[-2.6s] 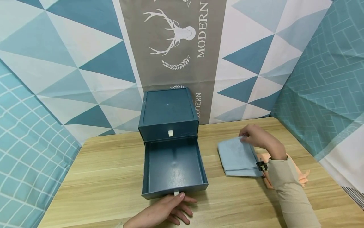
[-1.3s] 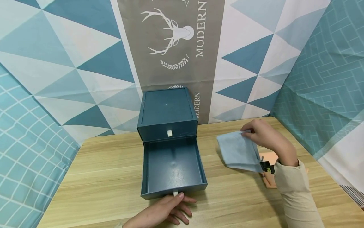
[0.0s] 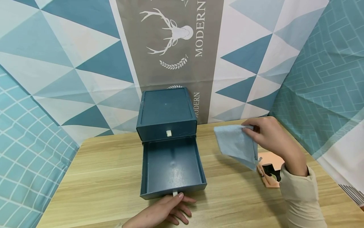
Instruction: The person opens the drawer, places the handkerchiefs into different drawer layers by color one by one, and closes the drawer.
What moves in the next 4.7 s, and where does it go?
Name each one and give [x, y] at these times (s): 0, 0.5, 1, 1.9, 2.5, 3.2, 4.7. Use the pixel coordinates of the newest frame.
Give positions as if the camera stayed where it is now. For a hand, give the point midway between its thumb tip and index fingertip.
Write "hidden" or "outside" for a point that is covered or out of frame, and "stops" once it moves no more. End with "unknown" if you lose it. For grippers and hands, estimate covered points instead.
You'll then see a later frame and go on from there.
light blue handkerchief: [237, 144] [234, 141] [227, 141] [189, 156] [169, 161] [169, 165] [176, 163]
dark blue drawer with white tab: [173, 170] [173, 170] [173, 170] [173, 173] [173, 178] [173, 175] [173, 173]
right hand: [240, 130] [240, 128] [235, 131] [201, 146] [176, 148] [171, 148] [187, 117]

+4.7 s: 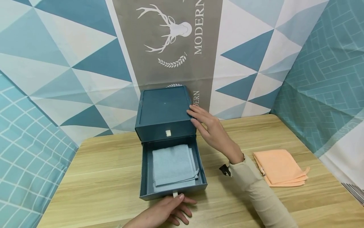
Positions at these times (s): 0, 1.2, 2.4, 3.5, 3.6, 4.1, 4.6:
dark blue drawer with white tab: [173, 173] [173, 173] [172, 166] [170, 159] [170, 158] [170, 150] [169, 145]
left hand: [186, 202] [187, 201] [184, 187] [181, 169] [181, 168] [180, 157] [179, 149]

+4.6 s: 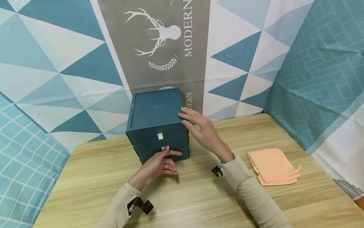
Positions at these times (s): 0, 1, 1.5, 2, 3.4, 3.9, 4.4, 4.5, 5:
dark blue drawer with white tab: [163, 158] [163, 158] [165, 159] [165, 159] [166, 167] [168, 174] [169, 181] stops
left hand: [172, 152] [169, 162] [169, 161] [170, 163] [173, 182] [176, 197] [179, 212] stops

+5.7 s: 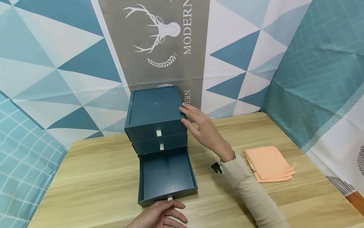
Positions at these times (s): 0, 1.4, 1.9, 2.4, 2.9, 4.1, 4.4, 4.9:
orange handkerchief: [268, 164] [268, 164] [265, 163] [262, 162] [252, 159] [226, 161] [223, 162] [211, 164]
right hand: [179, 115] [253, 147] unknown

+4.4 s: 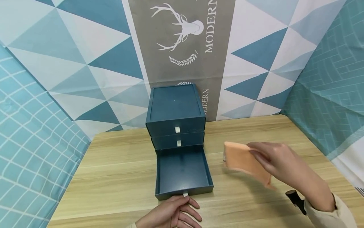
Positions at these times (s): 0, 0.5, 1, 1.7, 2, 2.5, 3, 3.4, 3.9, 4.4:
orange handkerchief: [246, 161] [235, 162] [217, 159] [196, 158] [189, 160] [186, 162] [182, 170] [184, 171] [184, 174] [186, 170]
right hand: [247, 152] [237, 153] [220, 152] [198, 153] [192, 154] [186, 155] [181, 162] [181, 161] [181, 161] [184, 152]

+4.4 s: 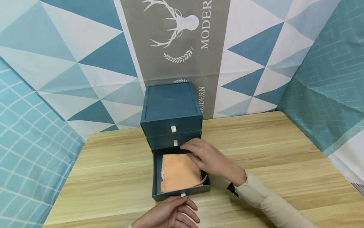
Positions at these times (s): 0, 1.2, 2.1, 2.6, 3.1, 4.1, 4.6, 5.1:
dark blue drawer with white tab: [180, 176] [181, 176] [181, 175] [180, 174] [179, 171] [179, 163] [178, 158] [176, 153]
left hand: [190, 206] [190, 206] [191, 206] [189, 204] [187, 197] [187, 180] [185, 169] [183, 157]
right hand: [181, 152] [190, 114] [191, 114] [190, 116] [190, 116] [192, 119] stops

